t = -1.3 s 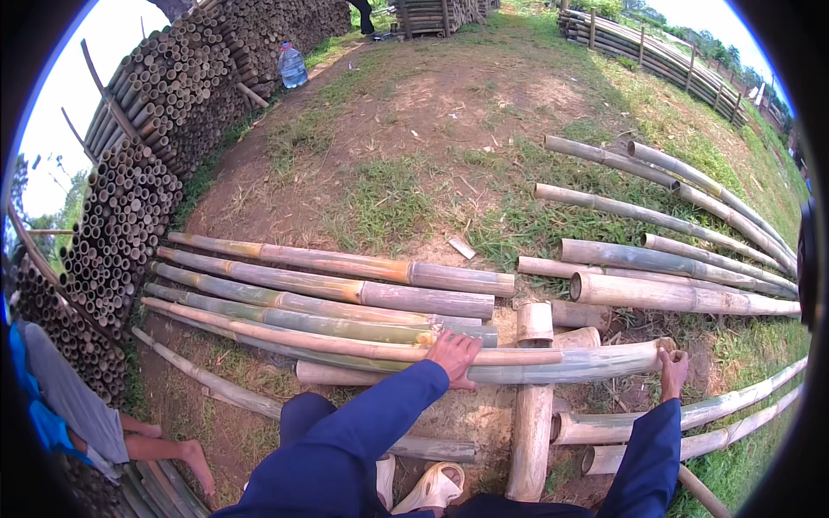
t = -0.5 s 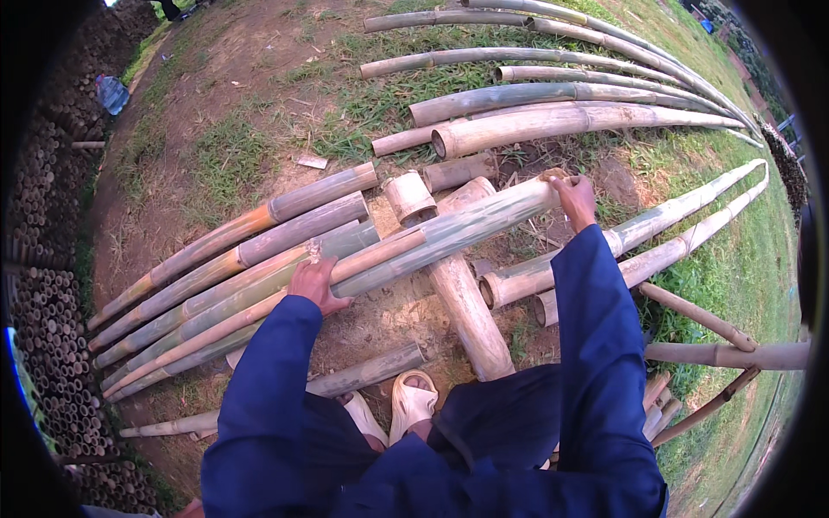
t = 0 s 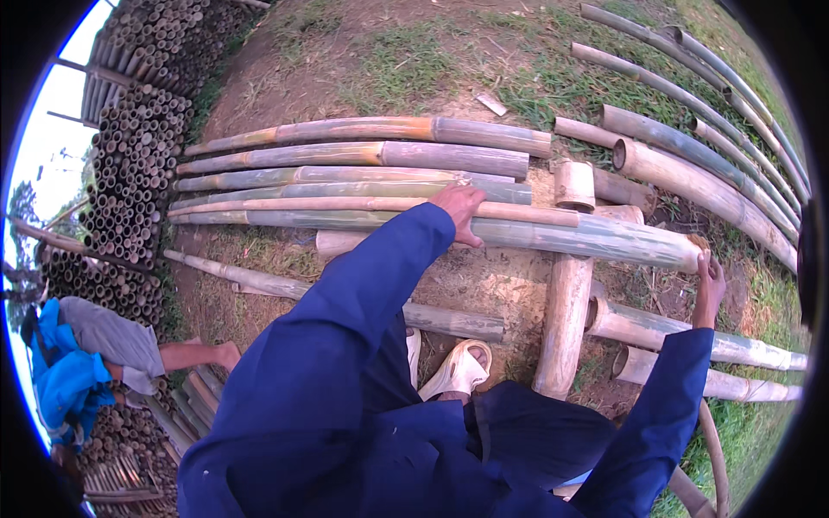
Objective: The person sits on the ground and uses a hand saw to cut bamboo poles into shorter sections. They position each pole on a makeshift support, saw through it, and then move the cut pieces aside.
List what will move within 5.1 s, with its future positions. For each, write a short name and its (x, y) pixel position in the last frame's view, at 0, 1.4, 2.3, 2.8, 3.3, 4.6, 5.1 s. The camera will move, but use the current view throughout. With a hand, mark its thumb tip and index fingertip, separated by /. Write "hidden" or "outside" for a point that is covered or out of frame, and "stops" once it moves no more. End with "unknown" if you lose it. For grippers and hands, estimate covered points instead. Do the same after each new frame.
thick green bamboo pole: (389, 223) (417, 234) (408, 224) (402, 226) (394, 228) (384, 226) (400, 227)
thin split bamboo strip: (356, 203) (396, 204) (384, 201) (380, 199) (375, 204) (370, 204) (356, 228)
hand saw with orange handle: hidden (604, 470) (623, 508) (612, 450) (586, 288) (580, 238) (588, 226)
left hand: (477, 241)/(483, 198) (504, 224)/(490, 199) (482, 242)/(476, 199) (482, 241)/(479, 196) (482, 246)/(477, 204) (486, 244)/(481, 198) (479, 251)/(460, 228)
right hand: (703, 255)/(708, 254) (569, 474)/(565, 467) outside (525, 510)/(545, 506) (566, 353)/(576, 345) (570, 295)/(574, 292) (580, 295)/(582, 291)

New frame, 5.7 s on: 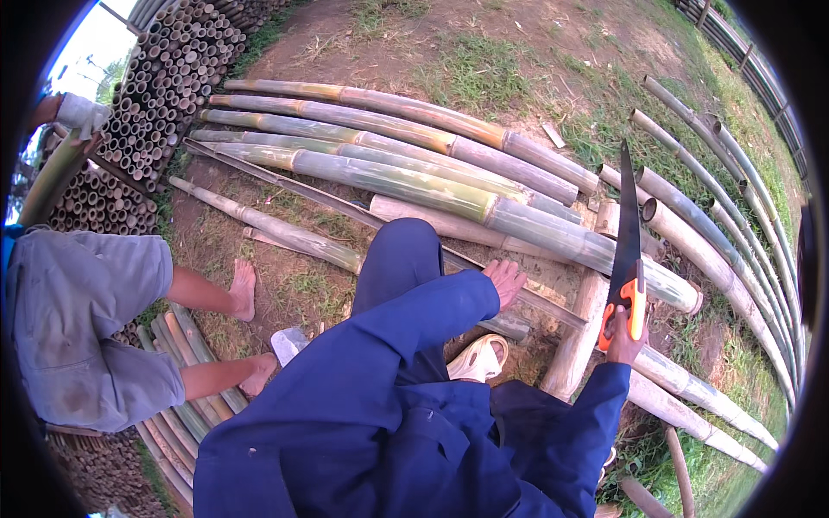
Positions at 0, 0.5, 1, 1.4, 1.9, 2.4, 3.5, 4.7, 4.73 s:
thick green bamboo pole: (492, 211) (492, 211) (498, 205) (494, 216) (495, 226) (491, 234) stops
thin split bamboo strip: (369, 218) (363, 246) stops
hand saw with orange handle: (627, 259) (625, 263) (621, 260) (617, 276) (614, 288) (589, 349) (582, 367) (607, 311) (607, 309)
left hand: (515, 299)/(517, 279) (511, 328)/(512, 301) (557, 262)/(571, 230) (551, 273)/(569, 241) (543, 281)/(563, 250) (542, 292)/(557, 260) stops
right hand: (621, 305)/(619, 314) (610, 307)/(610, 316) (600, 311)/(604, 306) (592, 327)/(595, 325) (589, 343)/(595, 336) (552, 411)/(564, 402) (546, 430)/(556, 420) (572, 367)/(580, 363) (571, 366)/(579, 363)

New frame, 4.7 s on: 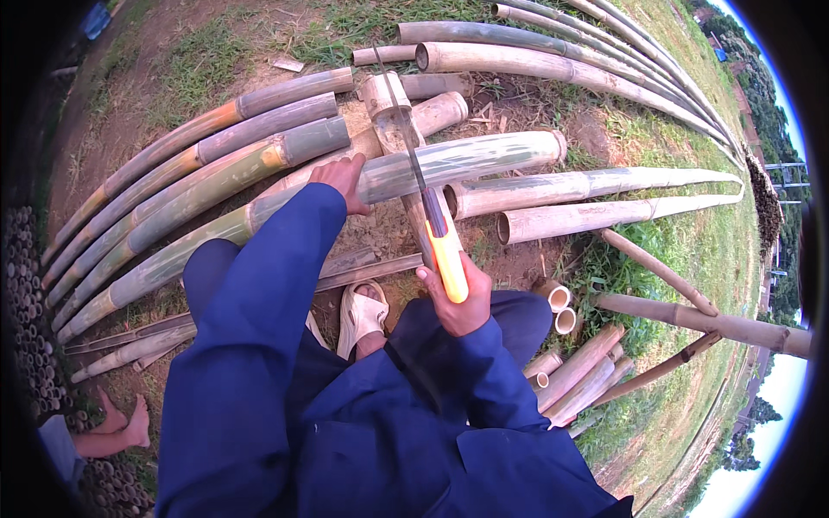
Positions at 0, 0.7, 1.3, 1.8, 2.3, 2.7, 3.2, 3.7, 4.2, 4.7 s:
hand saw with orange handle: (422, 188) (427, 187) (437, 221) (430, 189) (428, 188) (438, 217) (440, 229) (429, 192) (426, 194) (447, 261)
right hand: (429, 270)/(437, 260) (427, 273)/(438, 258) (441, 308)/(445, 296) (439, 279)/(443, 268) (435, 275)/(441, 272) (449, 309)/(454, 295) (448, 314)/(452, 302) (440, 288)/(443, 276) (438, 287)/(444, 275) (457, 350)/(462, 334)

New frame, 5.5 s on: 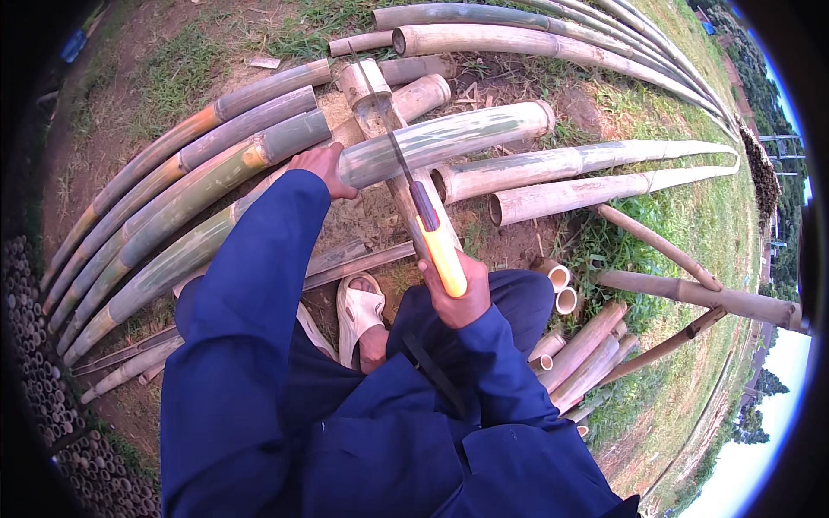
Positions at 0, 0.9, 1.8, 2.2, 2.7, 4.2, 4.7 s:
thick green bamboo pole: (233, 218) (233, 218) (233, 221) (237, 220) (219, 255) (231, 232) (229, 233)
hand saw with orange handle: (411, 181) (411, 181) (406, 176) (405, 173) (401, 160) (407, 187) (407, 192)
left hand: (350, 195)/(336, 156) (349, 192)/(336, 152) (348, 195)/(336, 156) (345, 199)/(327, 139) (239, 218)/(210, 169) (322, 214)/(309, 174) (323, 221)/(307, 181)
right hand: (430, 277)/(435, 272) (428, 273)/(430, 260) (427, 269)/(429, 260) (417, 245)/(420, 239) (412, 226)/(420, 225) (418, 262)/(422, 253) (417, 270)/(421, 261)

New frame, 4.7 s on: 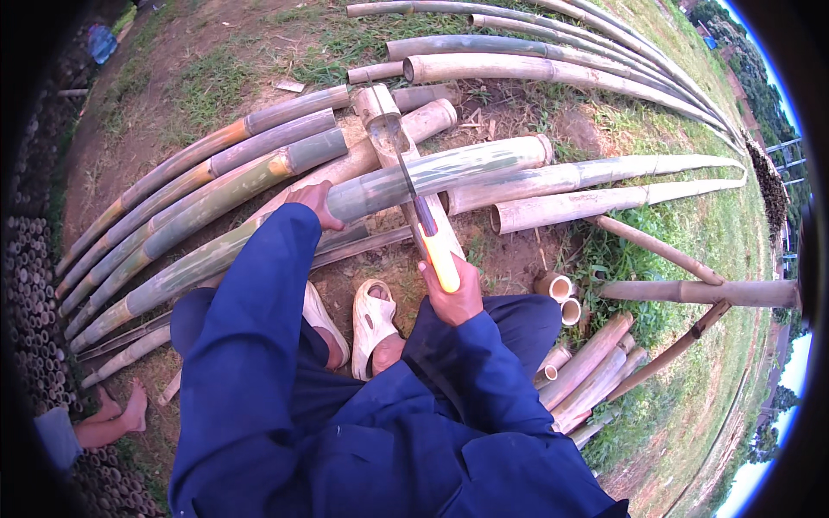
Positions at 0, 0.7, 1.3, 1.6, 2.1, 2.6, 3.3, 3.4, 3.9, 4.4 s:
thick green bamboo pole: (253, 233) (249, 235) (260, 227) (257, 230) (253, 227) (252, 229) (261, 225) (260, 227) (260, 229) (281, 217)
hand saw with orange handle: (414, 197) (424, 233) (420, 204) (431, 244) (434, 247) (436, 252) (426, 216) (419, 202) (423, 202) (453, 194)
left hand: (340, 227)/(328, 192) (336, 228)/(330, 196) (345, 225)/(333, 173) (334, 219)/(326, 182) (333, 218)/(324, 182) (331, 220)/(322, 184) (338, 221)/(328, 183) (338, 220)/(328, 183) (342, 221)/(336, 181) (366, 211)/(359, 172)
right hand: (421, 268)/(426, 260) (439, 309)/(444, 300) (430, 275)/(433, 269) (445, 322)/(449, 309) (451, 324)/(456, 310) (449, 328)/(454, 315) (440, 294)/(443, 288) (429, 274)/(432, 270) (441, 270)/(447, 261) (466, 265)/(470, 252)

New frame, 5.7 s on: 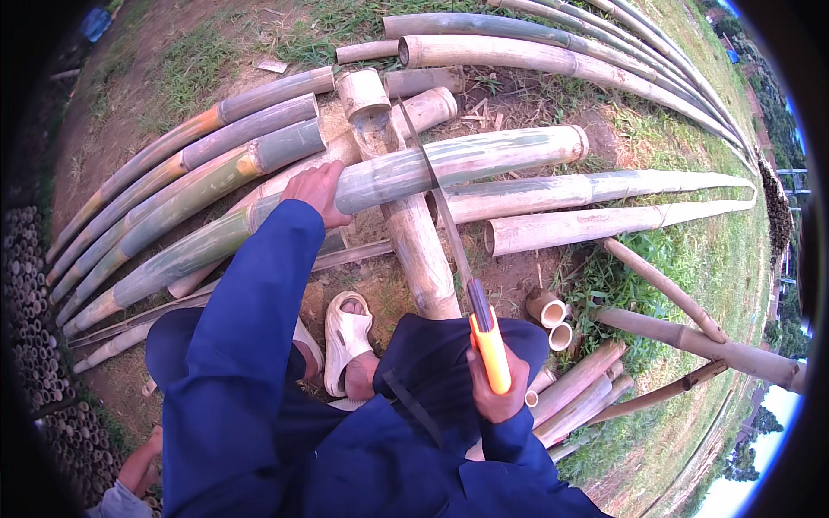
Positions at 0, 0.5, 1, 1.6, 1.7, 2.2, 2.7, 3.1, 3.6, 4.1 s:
hand saw with orange handle: (461, 263) (452, 234) (444, 217) (443, 178) (461, 232) (466, 242) (467, 240) (444, 183) (450, 210) (448, 212)
right hand: (469, 341)/(475, 325) (461, 320)/(467, 304) (461, 305)/(466, 297) (459, 273)/(466, 265) (473, 320)/(481, 305) (478, 328)/(485, 310) (477, 327)/(485, 309) (462, 272)/(468, 256) (463, 301)/(468, 287) (463, 303)/(468, 291)

